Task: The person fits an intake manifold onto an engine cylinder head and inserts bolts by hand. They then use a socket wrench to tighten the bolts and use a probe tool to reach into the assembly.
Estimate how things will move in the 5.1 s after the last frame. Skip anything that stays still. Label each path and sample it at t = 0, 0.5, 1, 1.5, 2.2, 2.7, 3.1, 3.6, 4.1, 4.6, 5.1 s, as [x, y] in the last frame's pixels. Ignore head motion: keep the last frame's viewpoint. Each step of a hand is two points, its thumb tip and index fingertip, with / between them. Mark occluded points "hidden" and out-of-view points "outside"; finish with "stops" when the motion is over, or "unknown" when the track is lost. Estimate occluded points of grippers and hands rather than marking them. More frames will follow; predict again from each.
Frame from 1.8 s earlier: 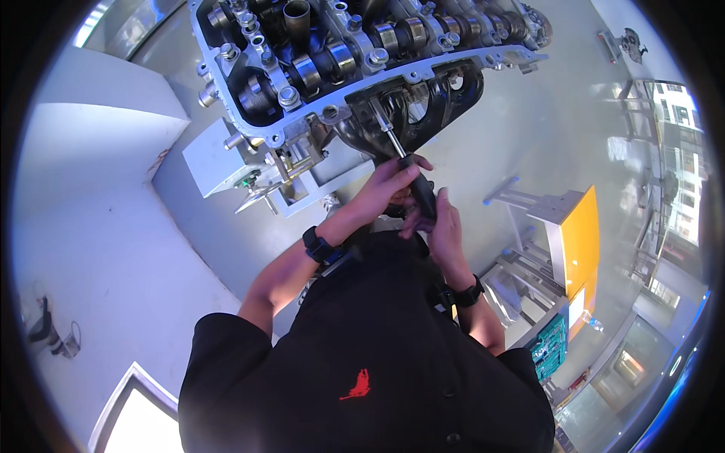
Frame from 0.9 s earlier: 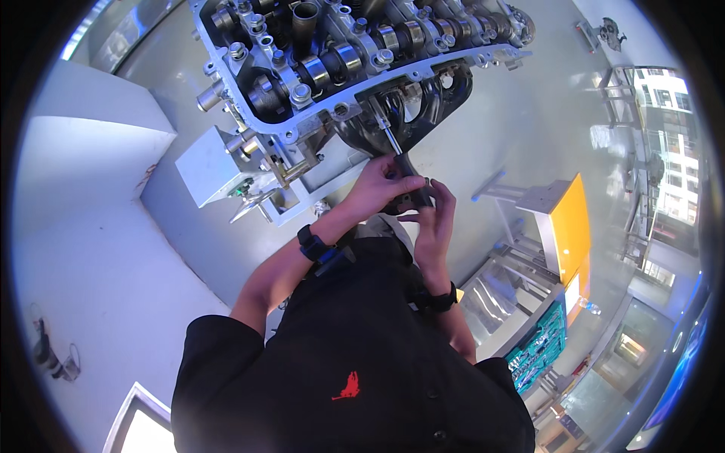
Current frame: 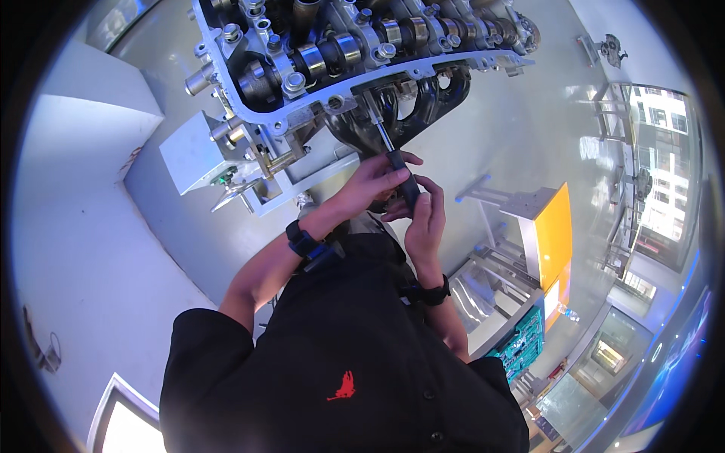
black-handled socket driver: [394, 155] [397, 156] [393, 155] [390, 154] [392, 154] [391, 153] [392, 155] [387, 155] [381, 152] [377, 155] [373, 155]
left hand: [408, 171]/[414, 165] [408, 171]/[413, 169] [407, 169]/[411, 169] [406, 171]/[407, 168] [408, 172]/[409, 180] [416, 178]/[414, 179] [416, 177]/[416, 177] [412, 176]/[408, 175] [395, 174]/[395, 166] [394, 170]/[397, 172] [396, 177]/[395, 178]
right hand: [417, 194]/[418, 177] [431, 191]/[405, 189] [408, 192]/[397, 197] [412, 187]/[402, 213] [423, 182]/[409, 208] [426, 181]/[402, 201] [422, 179]/[416, 214] [416, 180]/[408, 211] [413, 179]/[400, 208] [408, 184]/[404, 218] [404, 182]/[400, 217]

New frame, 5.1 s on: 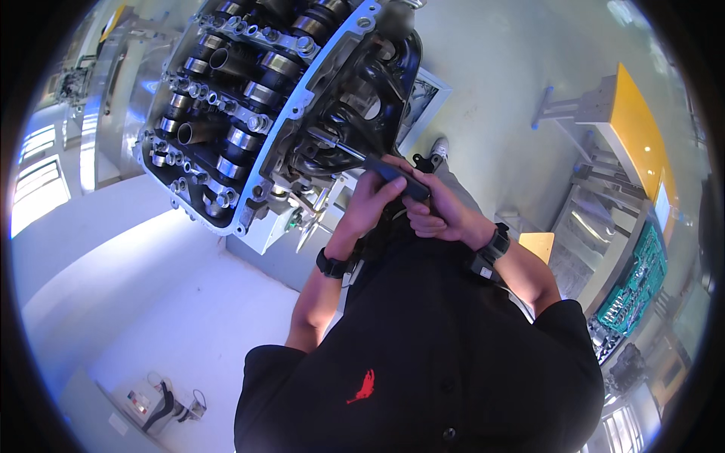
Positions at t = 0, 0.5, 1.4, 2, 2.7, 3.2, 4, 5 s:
black-handled socket driver: [370, 163] [373, 157] [365, 159] [363, 156] [357, 158] [364, 158] [508, 132] [483, 106]
left hand: [402, 172]/[407, 169] [396, 176]/[408, 167] [393, 159]/[392, 173] [390, 154]/[394, 162] [387, 154]/[392, 169] [388, 148]/[398, 159] [408, 128]/[412, 116] [403, 77]/[414, 68]
right hand: [417, 169]/[427, 207] [422, 165]/[432, 201] [413, 164]/[428, 202] [414, 164]/[411, 191] [400, 183]/[406, 203] [410, 174]/[415, 201] [563, 138]/[546, 151] [521, 133]/[523, 134]

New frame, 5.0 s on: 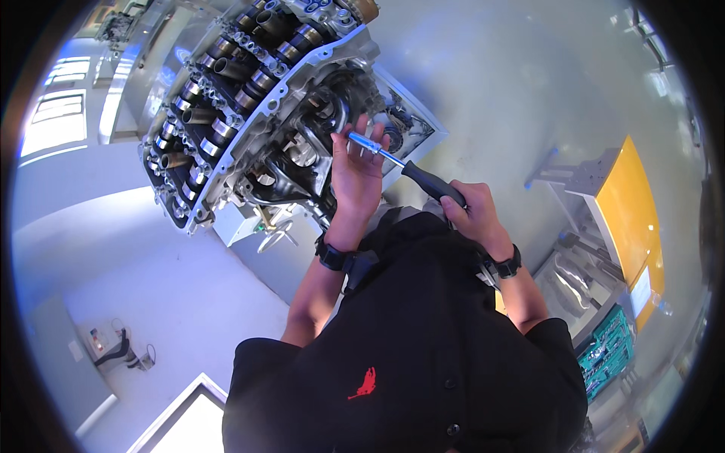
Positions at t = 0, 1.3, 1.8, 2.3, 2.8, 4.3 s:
black-handled socket driver: [408, 169] [363, 141] [360, 141] [364, 141] stops
left hand: [338, 135]/[352, 126] [380, 153]/[379, 127] [383, 157]/[383, 133] [385, 158]/[392, 134] [385, 157]/[393, 137] [377, 155]/[386, 134]
right hand: [442, 200]/[449, 201] [401, 171]/[396, 191] [405, 168]/[401, 192] [399, 177]/[401, 207] [411, 162]/[403, 178] [408, 168]/[393, 196]

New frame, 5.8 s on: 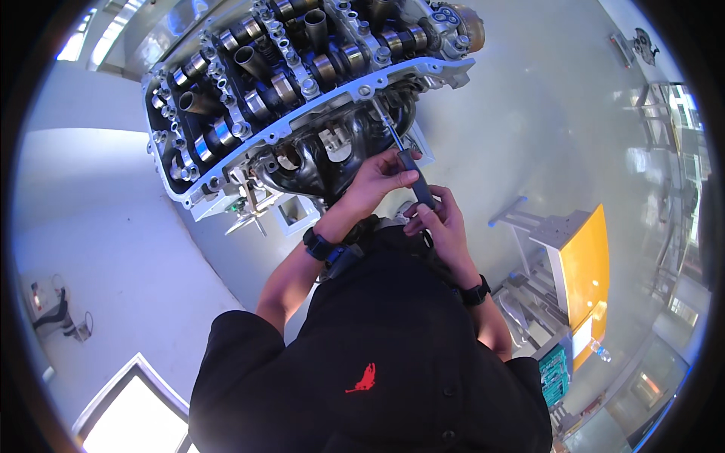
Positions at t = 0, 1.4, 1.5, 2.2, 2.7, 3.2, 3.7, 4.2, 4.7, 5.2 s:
right hand: [443, 190]/[420, 193] [438, 186]/[418, 191] [438, 186]/[418, 190] [427, 190]/[411, 203] [434, 176]/[413, 197] [426, 183]/[408, 205] [424, 192]/[410, 204] [418, 191]/[416, 212] [424, 184]/[415, 214] [423, 178]/[413, 211]

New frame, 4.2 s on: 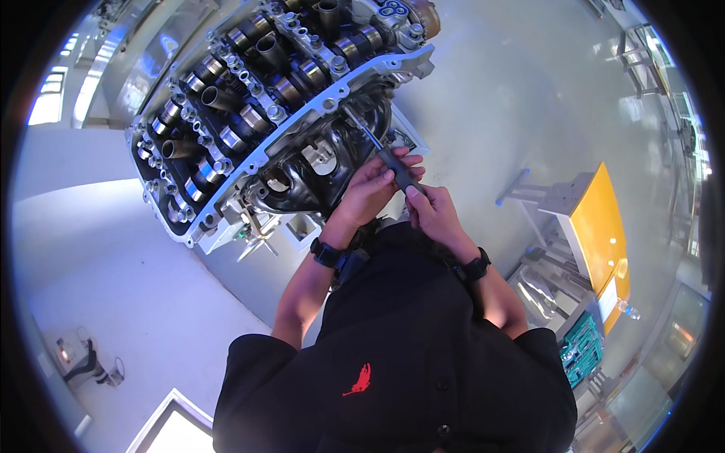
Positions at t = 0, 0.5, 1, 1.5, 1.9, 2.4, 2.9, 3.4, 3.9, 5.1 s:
black-handled socket driver: [384, 154] [381, 152] [377, 150] [383, 156] [377, 153] [379, 145] [379, 200] [307, 241] [293, 228] [286, 223]
left hand: [394, 170]/[407, 150] [393, 169]/[399, 156] [392, 164]/[400, 152] [381, 128]/[379, 161] [392, 129]/[386, 157] [394, 126]/[390, 147] [400, 187]/[400, 200] [308, 215]/[318, 233] [289, 200]/[299, 221] [292, 212]/[309, 227]
right hand: [409, 188]/[412, 209] [413, 179]/[411, 211] [412, 174]/[408, 208] [411, 175]/[412, 213] [413, 175]/[415, 210] [416, 167]/[425, 201] [415, 227]/[410, 240] [332, 275]/[345, 268] [315, 262]/[324, 248] [300, 231]/[297, 230]

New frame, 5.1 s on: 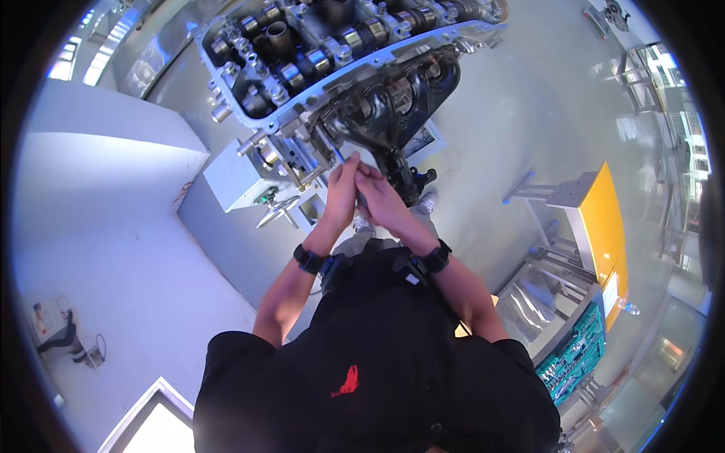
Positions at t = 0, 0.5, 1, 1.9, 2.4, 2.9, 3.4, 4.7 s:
black-handled socket driver: [344, 164] [422, 142] [410, 121] [416, 126] [417, 135] [417, 132] [410, 136] [416, 164]
left hand: [354, 152]/[367, 171] [429, 133]/[444, 137] [415, 134]/[429, 130] [406, 128]/[422, 127] [415, 105]/[412, 128] [422, 110]/[414, 131] [416, 114]/[410, 135] [429, 159]/[432, 166]
right hand: [362, 171]/[352, 175] [431, 165]/[434, 159] [420, 132]/[428, 134] [430, 136]/[439, 131] [422, 153]/[426, 165] [430, 149]/[428, 166] [419, 156]/[421, 176] [448, 197]/[450, 205]

